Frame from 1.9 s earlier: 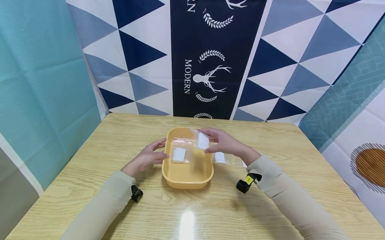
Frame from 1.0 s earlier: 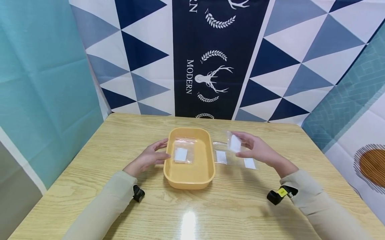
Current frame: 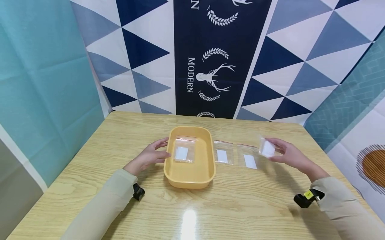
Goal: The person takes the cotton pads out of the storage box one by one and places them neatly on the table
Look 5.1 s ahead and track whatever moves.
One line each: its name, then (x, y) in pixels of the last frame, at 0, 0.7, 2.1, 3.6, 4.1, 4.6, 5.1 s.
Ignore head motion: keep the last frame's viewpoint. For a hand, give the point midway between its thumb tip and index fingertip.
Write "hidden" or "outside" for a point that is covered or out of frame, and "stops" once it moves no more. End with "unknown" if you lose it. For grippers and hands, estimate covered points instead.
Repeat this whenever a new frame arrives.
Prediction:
cotton pad in clear zip bag: (268, 148) (272, 157) (269, 161) stops
right hand: (273, 148) (277, 157) (274, 147) (236, 133) (225, 128) (214, 122) (204, 119)

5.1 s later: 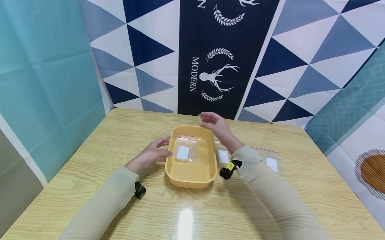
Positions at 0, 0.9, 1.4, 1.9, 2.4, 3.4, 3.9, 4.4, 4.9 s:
cotton pad in clear zip bag: (183, 151) (183, 151) (183, 151) (183, 151) (183, 150) (185, 140) (191, 136) (201, 142) (216, 151)
right hand: (207, 119) (191, 124) (187, 136) (188, 147) (190, 152) (191, 142) (196, 138) (206, 143) (221, 151)

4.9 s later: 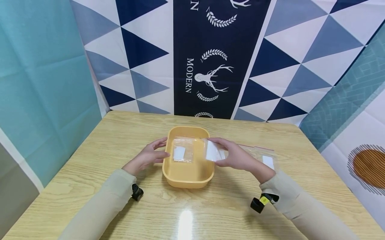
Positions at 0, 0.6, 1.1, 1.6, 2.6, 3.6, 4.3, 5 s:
cotton pad in clear zip bag: (212, 151) (228, 165) (226, 183) (225, 186) stops
right hand: (217, 151) (232, 166) (230, 183) (229, 187) (230, 177) (221, 149) (207, 138) (196, 129)

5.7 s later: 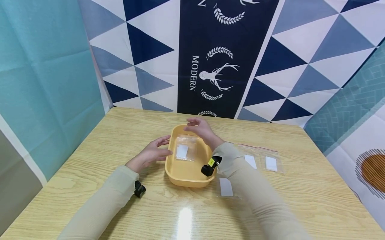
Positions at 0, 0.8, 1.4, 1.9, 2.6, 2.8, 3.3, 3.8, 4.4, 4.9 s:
cotton pad in clear zip bag: (183, 151) (183, 151) (183, 151) (183, 148) (184, 140) (186, 139) (190, 138) (197, 144) (213, 154) (230, 160)
right hand: (191, 125) (186, 139) (188, 152) (191, 150) (192, 141) (193, 140) (197, 138) (204, 145) (220, 154) (237, 159)

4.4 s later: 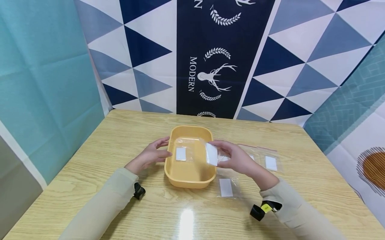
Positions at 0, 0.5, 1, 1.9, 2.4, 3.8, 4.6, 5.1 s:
cotton pad in clear zip bag: (212, 154) (229, 160) (250, 168) (255, 190) (253, 193) stops
right hand: (218, 154) (236, 159) (256, 168) (263, 189) (260, 195) (250, 170) (229, 146) (217, 137)

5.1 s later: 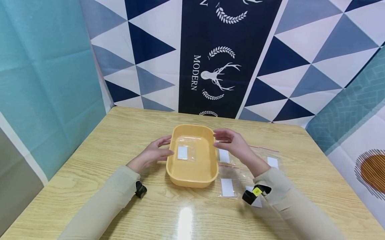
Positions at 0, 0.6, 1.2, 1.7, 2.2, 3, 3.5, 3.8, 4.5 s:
cotton pad in clear zip bag: (183, 151) (183, 151) (183, 151) (183, 151) (183, 151) (183, 150) (182, 145) (183, 141) (188, 138)
right hand: (220, 138) (206, 126) (193, 124) (187, 133) (187, 145) (190, 151) (191, 145) (191, 142) (195, 138)

